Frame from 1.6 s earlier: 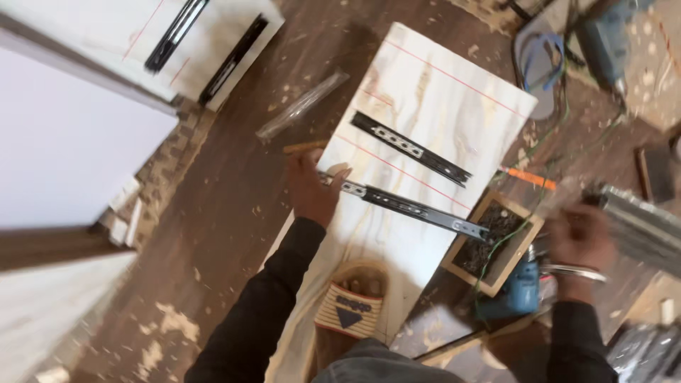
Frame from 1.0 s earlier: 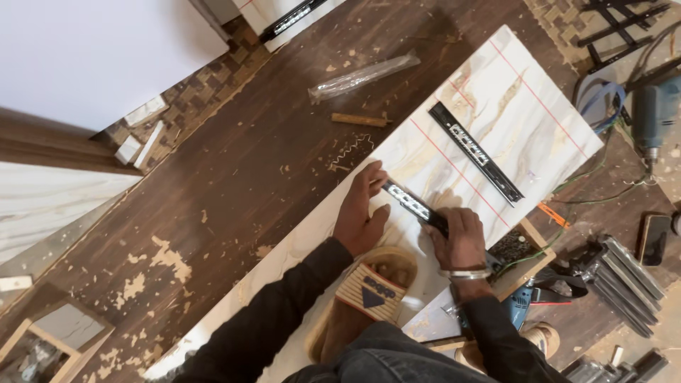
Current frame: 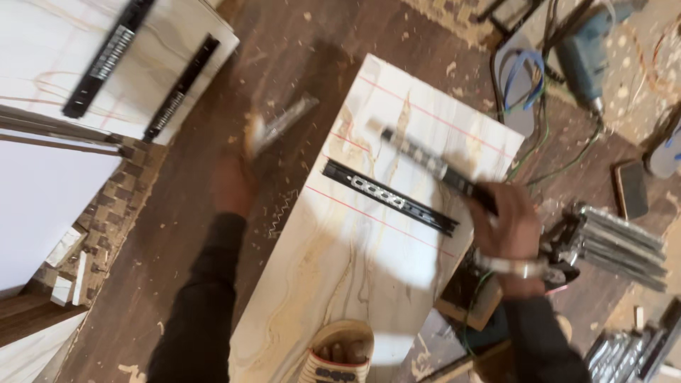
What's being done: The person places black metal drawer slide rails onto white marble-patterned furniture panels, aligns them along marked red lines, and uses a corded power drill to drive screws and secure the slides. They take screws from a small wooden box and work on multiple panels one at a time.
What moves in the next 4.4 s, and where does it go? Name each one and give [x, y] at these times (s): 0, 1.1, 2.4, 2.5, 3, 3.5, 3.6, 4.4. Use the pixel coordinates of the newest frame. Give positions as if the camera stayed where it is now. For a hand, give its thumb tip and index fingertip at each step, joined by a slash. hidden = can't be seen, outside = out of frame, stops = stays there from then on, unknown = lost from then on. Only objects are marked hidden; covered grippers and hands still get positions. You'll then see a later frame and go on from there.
black metal drawer slide: [452, 178] [426, 136] [423, 128] [424, 127] [425, 127] [423, 130] [421, 131] [417, 134]
small wooden spacer strip: [253, 136] [366, 74] [362, 73] [362, 72] [364, 69] [361, 74] stops
left hand: [254, 150]/[251, 137] [361, 108]/[355, 81] [352, 103]/[347, 94] [351, 103]/[347, 91] [367, 107]/[352, 78] [362, 102]/[349, 85] [358, 103]/[348, 88] [350, 102]/[341, 88]
right hand: [470, 200]/[483, 185] [437, 157]/[453, 136] [419, 144]/[430, 120] [420, 143]/[430, 119] [418, 142]/[430, 119] [414, 145]/[428, 122] [414, 146]/[426, 123] [413, 146]/[422, 126]

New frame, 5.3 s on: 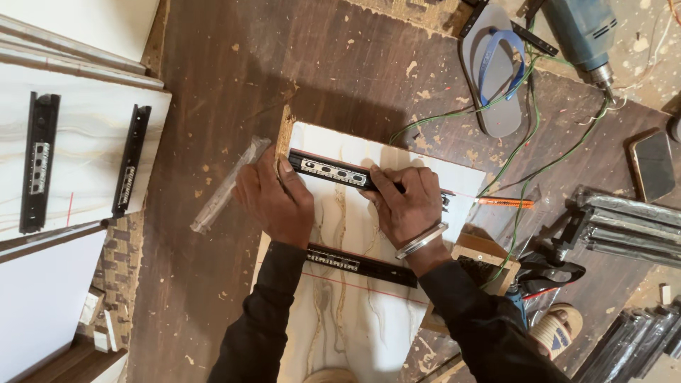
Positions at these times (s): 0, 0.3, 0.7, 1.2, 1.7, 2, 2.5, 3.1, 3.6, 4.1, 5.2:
black metal drawer slide: [368, 181] [367, 181] [368, 181] [368, 181] [365, 183] [365, 183] [366, 180] [370, 175] [372, 165] [371, 171] [359, 172]
small wooden spacer strip: [283, 138] [283, 138] [284, 138] [284, 137] [281, 140] [280, 141] [282, 136] [285, 136] [301, 303] [315, 336] [315, 336]
left hand: [285, 164]/[274, 148] [284, 161]/[275, 147] [284, 161]/[277, 149] [283, 161]/[274, 149] [281, 163]/[270, 151] [281, 163]/[269, 152] [282, 162]/[272, 149] [286, 158]/[277, 145] [285, 298]/[287, 283] [359, 214]/[365, 177] [347, 180]/[361, 181]
right hand: [365, 192]/[372, 166] [366, 193]/[373, 168] [367, 193]/[374, 170] [365, 193]/[372, 170] [362, 194]/[373, 173] [362, 194]/[371, 171] [362, 193]/[372, 170] [365, 184]/[374, 170] [368, 174]/[376, 162] [365, 174]/[374, 163] [358, 179]/[371, 167]

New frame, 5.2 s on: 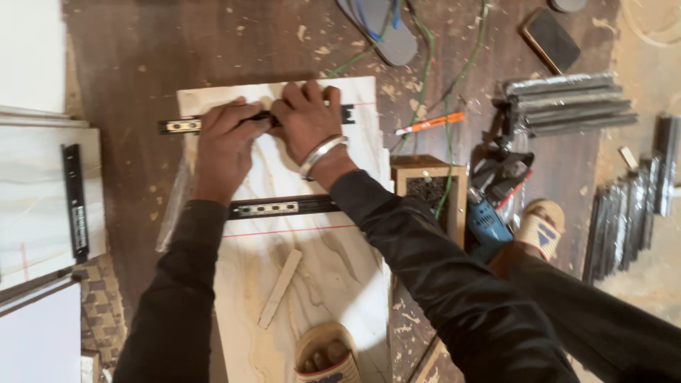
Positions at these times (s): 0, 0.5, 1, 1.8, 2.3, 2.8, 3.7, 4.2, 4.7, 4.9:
right hand: [273, 130]/[278, 114] [487, 160]/[498, 157] [419, 203]/[435, 193] [423, 209]/[428, 199] [431, 205]/[441, 202] [424, 194]/[428, 189] [470, 182]/[487, 182] [482, 182]/[496, 177] [494, 197]/[500, 185] [494, 193]/[502, 187]

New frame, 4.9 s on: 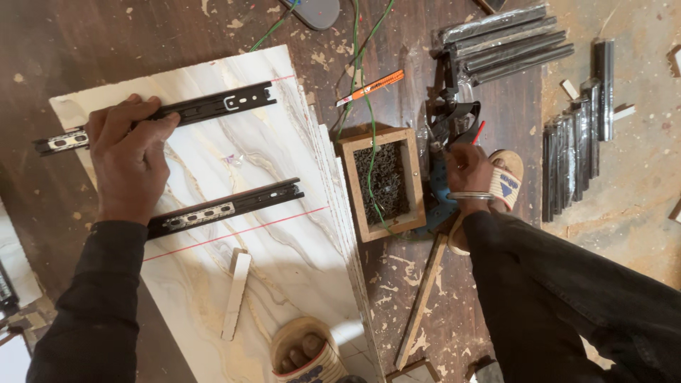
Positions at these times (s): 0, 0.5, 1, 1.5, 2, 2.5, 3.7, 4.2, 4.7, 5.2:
black metal drawer slide: [166, 117] [172, 114] [173, 115] [172, 116] [169, 118] [169, 118] [169, 115] [171, 114] [181, 108] [187, 105]
blue corded power drill: [439, 189] [439, 189] [439, 189] [439, 189] [439, 189] [439, 189] [445, 184] [448, 175] [465, 98] [314, 66]
small black screw: hidden hidden hidden hidden hidden hidden hidden hidden [380, 45] [258, 77]
left hand: [160, 127]/[176, 126] [165, 125]/[175, 114] [167, 129]/[177, 120] [165, 126]/[176, 122] [161, 130]/[174, 128] [165, 126]/[174, 130] [165, 127]/[174, 126] [162, 128]/[175, 124] [160, 127]/[174, 111] [167, 125]/[177, 107]
right hand: [445, 148]/[451, 139] [387, 156]/[386, 145] [390, 158]/[387, 146] [418, 142]/[409, 130] [430, 114]/[431, 106] [422, 115]/[419, 102] [430, 183]/[443, 186] [441, 178]/[436, 180] [483, 132]/[483, 98] [423, 81]/[428, 27]

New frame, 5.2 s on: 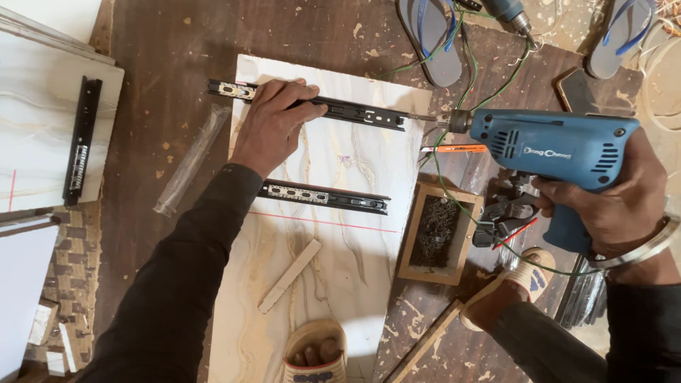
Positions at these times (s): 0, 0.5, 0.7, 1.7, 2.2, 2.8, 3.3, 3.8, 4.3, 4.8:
blue corded power drill: [551, 151] [524, 145] [521, 143] [447, 90] [443, 127] [606, 280] outside outside outside outside
left hand: [303, 117]/[321, 108] [307, 115]/[321, 111] [306, 117]/[322, 110] [304, 119]/[322, 111] [299, 125]/[321, 113] [307, 115]/[322, 106] [451, 247]/[451, 243] [444, 242]/[452, 235] [450, 235]/[445, 241] [450, 229]/[464, 226]
right hand: [546, 176]/[571, 139] [529, 173]/[558, 132] [528, 171]/[559, 129] [508, 168]/[473, 82] [499, 185]/[454, 131] [597, 287]/outside outside outside/[668, 350] [605, 382]/[659, 333] outside/[643, 332]

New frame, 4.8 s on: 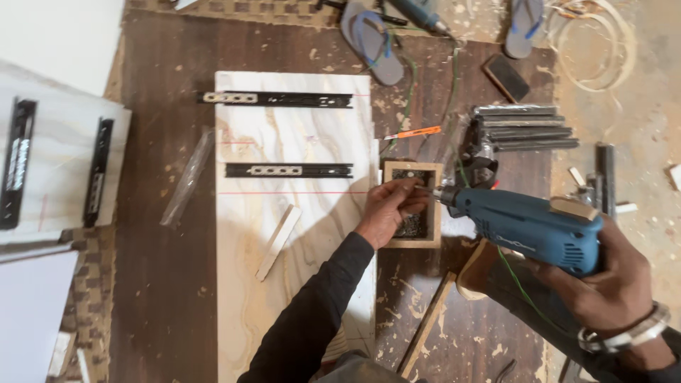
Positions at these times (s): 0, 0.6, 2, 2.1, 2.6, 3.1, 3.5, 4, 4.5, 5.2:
blue corded power drill: [529, 229] [542, 220] [554, 206] [552, 203] [547, 177] [392, 98] [364, 109] [363, 128] [361, 133] [358, 122]
small black screw: [417, 188] [409, 172] [416, 155] [413, 155] [398, 144] [268, 102] [263, 108] [265, 123] [265, 124] [264, 115]
left hand: [408, 182]/[420, 179] [399, 169]/[413, 168] [348, 121]/[303, 91] [355, 125]/[312, 94] [234, 89]/[219, 84] [229, 97]/[218, 88] [228, 102]/[219, 98] [227, 103]/[219, 102] [230, 104]/[222, 103] [229, 96]/[222, 96]
right hand: [539, 264]/[560, 209] [545, 248]/[558, 211] [546, 223]/[519, 235] [543, 221]/[517, 232] [539, 206]/[523, 201] [395, 122]/[396, 87] [370, 120]/[376, 88] [368, 135]/[374, 103] [368, 145]/[376, 111] [367, 139]/[377, 101]

